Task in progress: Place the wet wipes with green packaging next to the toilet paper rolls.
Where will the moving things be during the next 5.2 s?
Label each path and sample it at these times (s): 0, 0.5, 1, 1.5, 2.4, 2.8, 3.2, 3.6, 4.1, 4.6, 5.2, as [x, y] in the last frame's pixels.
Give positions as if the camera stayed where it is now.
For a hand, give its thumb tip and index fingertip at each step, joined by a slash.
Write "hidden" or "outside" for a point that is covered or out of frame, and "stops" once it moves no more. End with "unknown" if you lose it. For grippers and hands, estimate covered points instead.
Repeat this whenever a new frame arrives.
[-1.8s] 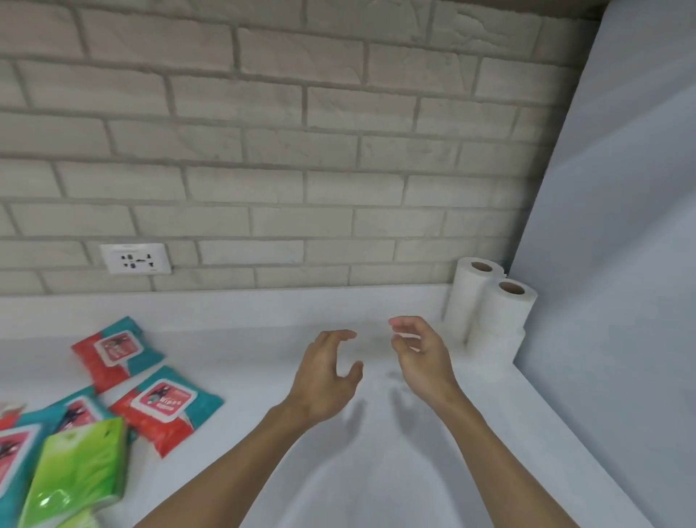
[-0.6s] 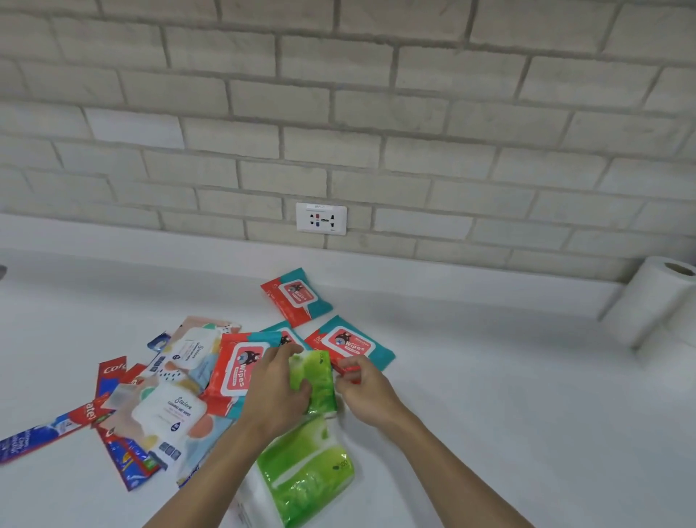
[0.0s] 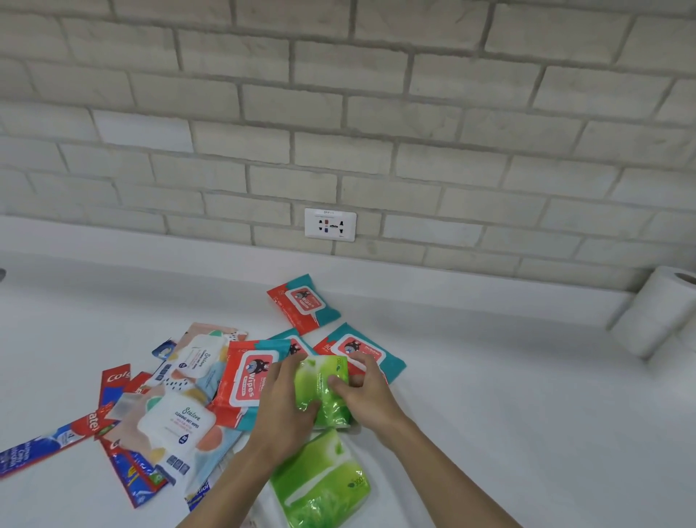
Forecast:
green wipes pack: [323, 390] [329, 390] [360, 348] [445, 331] [599, 328] [606, 335] [593, 337] [594, 333] stops
left hand: [321, 400]/[305, 352] [333, 407]/[306, 352] [349, 366]/[330, 353] [434, 334]/[428, 333] [591, 313]/[563, 312] [599, 327]/[573, 324] [585, 331]/[565, 329] [584, 324]/[573, 327] [582, 327]/[584, 334] [591, 328]/[571, 318] [549, 350]/[534, 326]
right hand: [327, 375]/[345, 351] [320, 369]/[341, 351] [369, 326]/[380, 320] [473, 330]/[474, 329] [635, 335]/[643, 336] [638, 340]/[647, 344] [620, 344]/[631, 349] [617, 344]/[622, 339] [613, 342]/[620, 337] [624, 348]/[620, 337] [579, 364]/[569, 349]

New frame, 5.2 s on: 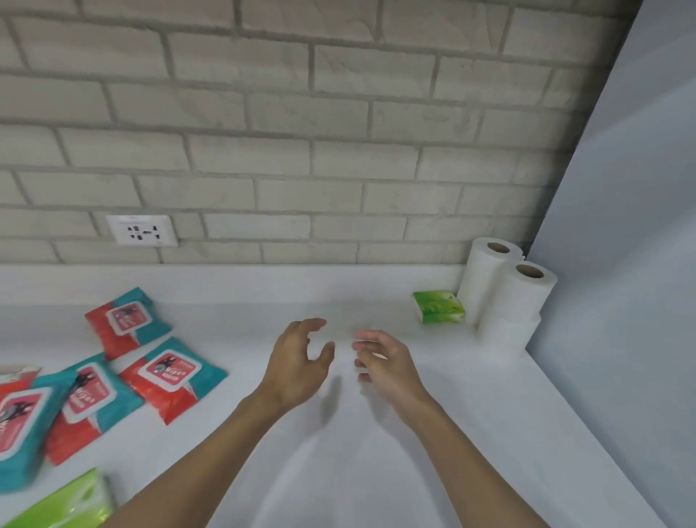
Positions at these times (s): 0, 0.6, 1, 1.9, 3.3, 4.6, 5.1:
green wipes pack: [65, 506] [65, 506] outside [80, 505] [376, 308] [432, 298] [436, 298]
left hand: [331, 341]/[324, 317] [111, 459]/[111, 419] outside/[34, 470] outside/[52, 448] [353, 286]/[349, 288] [418, 293]/[408, 290] [421, 288]/[410, 293]
right hand: [360, 350]/[351, 336] [160, 444]/[148, 431] [77, 499]/[87, 478] [74, 483]/[105, 472] [395, 312]/[393, 314] [443, 306]/[444, 309] [444, 308]/[442, 311]

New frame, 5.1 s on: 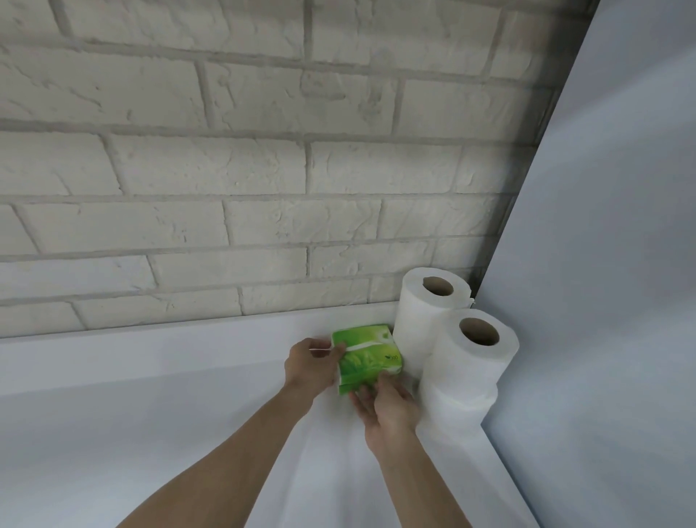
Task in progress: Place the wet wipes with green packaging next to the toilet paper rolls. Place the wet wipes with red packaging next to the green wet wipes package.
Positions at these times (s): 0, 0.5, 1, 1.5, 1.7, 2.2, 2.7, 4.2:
red and teal wipes pack: outside outside outside outside outside outside outside [59, 524]
left hand: [345, 343]/[332, 348] [313, 361]/[315, 363] [232, 438]/[234, 413] outside/[44, 506] outside outside outside outside
right hand: [377, 372]/[376, 373] [362, 394]/[363, 389] [272, 456]/[276, 432] outside/[93, 515] outside outside outside outside/[71, 513]

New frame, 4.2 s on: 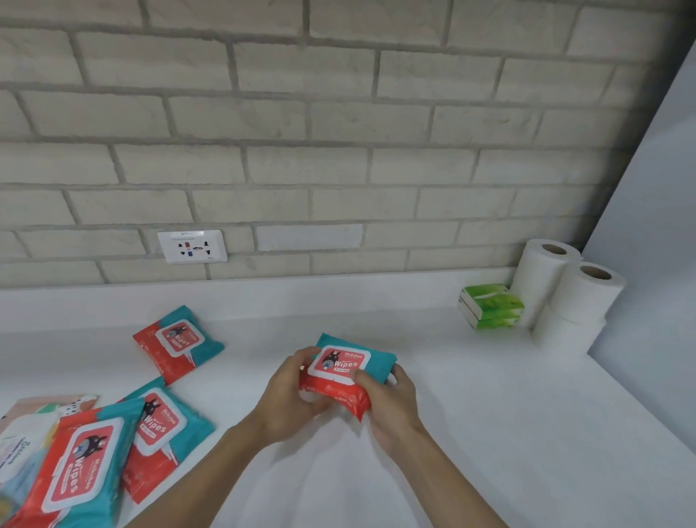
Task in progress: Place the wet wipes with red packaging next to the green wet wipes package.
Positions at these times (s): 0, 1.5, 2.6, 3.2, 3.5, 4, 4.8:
red and teal wipes pack: [346, 371] [426, 321] [439, 316] stops
red and teal wipes pack: [78, 468] [78, 468] [78, 468] [78, 468] [78, 468] [78, 468] [104, 465]
left hand: [340, 402]/[325, 349] [420, 319]/[411, 323] [417, 316]/[408, 325] [394, 340]/[388, 332] [342, 356]/[338, 348] [175, 411]/[177, 401] [100, 455]/[114, 397]
right hand: [348, 369]/[370, 355] [452, 325]/[444, 320] [441, 342]/[439, 321] [408, 350]/[405, 332] [354, 370]/[350, 351] [192, 444]/[188, 433] [78, 473]/[115, 455]

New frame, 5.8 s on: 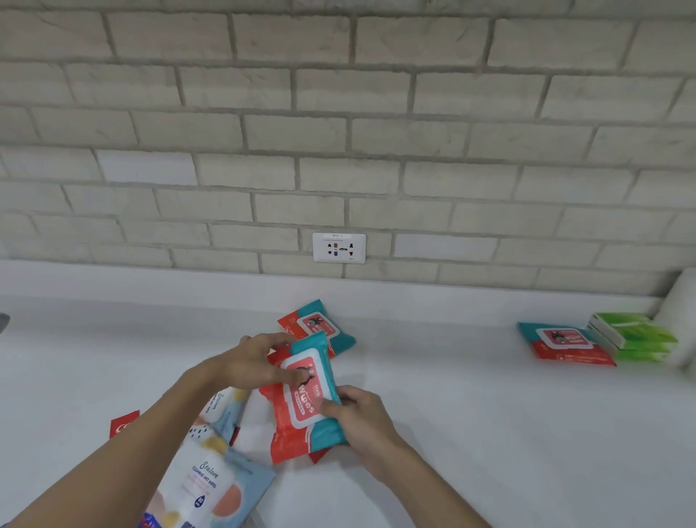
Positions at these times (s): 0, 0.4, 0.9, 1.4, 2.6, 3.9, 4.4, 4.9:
red and teal wipes pack: [306, 396] [356, 399] [446, 362] [519, 352] [564, 329] [567, 337] stops
left hand: [314, 372]/[303, 347] [360, 382]/[352, 374] [448, 347]/[437, 342] [521, 333]/[512, 337] [559, 331]/[544, 325] [552, 332]/[541, 333] [539, 332]/[526, 328] [526, 346]/[518, 330]
right hand: [312, 398]/[322, 389] [375, 391]/[372, 394] [472, 365]/[463, 358] [554, 358]/[549, 348] [593, 334]/[599, 317] [581, 350]/[573, 327] [579, 353]/[569, 333] [557, 356]/[544, 342]

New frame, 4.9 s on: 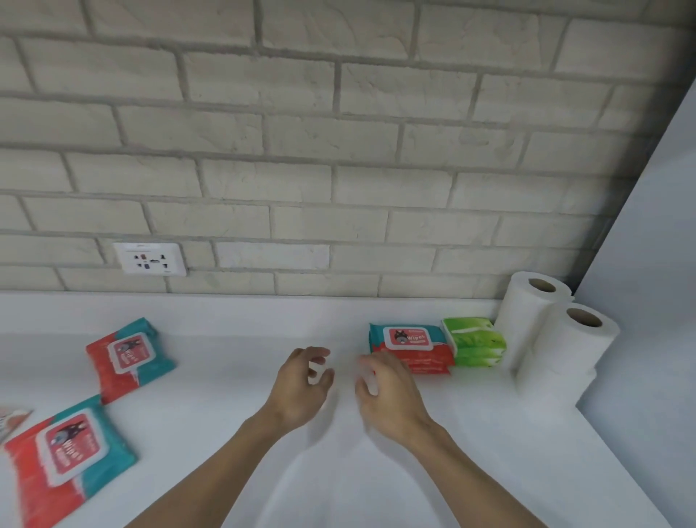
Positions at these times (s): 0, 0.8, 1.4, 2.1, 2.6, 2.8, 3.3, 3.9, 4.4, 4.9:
red and teal wipes pack: [70, 456] [70, 456] [100, 449] [113, 449] [110, 446] [112, 442] [161, 413] [289, 379] [370, 357] [401, 337]
left hand: [331, 368]/[329, 349] [132, 444]/[141, 402] [47, 467]/[62, 424] [71, 446]/[71, 418] [68, 421]/[49, 420] [67, 427]/[62, 407] [106, 399]/[98, 382] [246, 359]/[246, 364] [349, 343]/[342, 347] [380, 342]/[377, 333]
right hand: [358, 378]/[355, 361] [142, 477]/[158, 432] outside/[56, 478] outside/[64, 471] outside/[61, 476] outside/[60, 475] [115, 457]/[145, 432] [280, 394]/[321, 365] [385, 360]/[409, 336] [427, 338]/[420, 324]

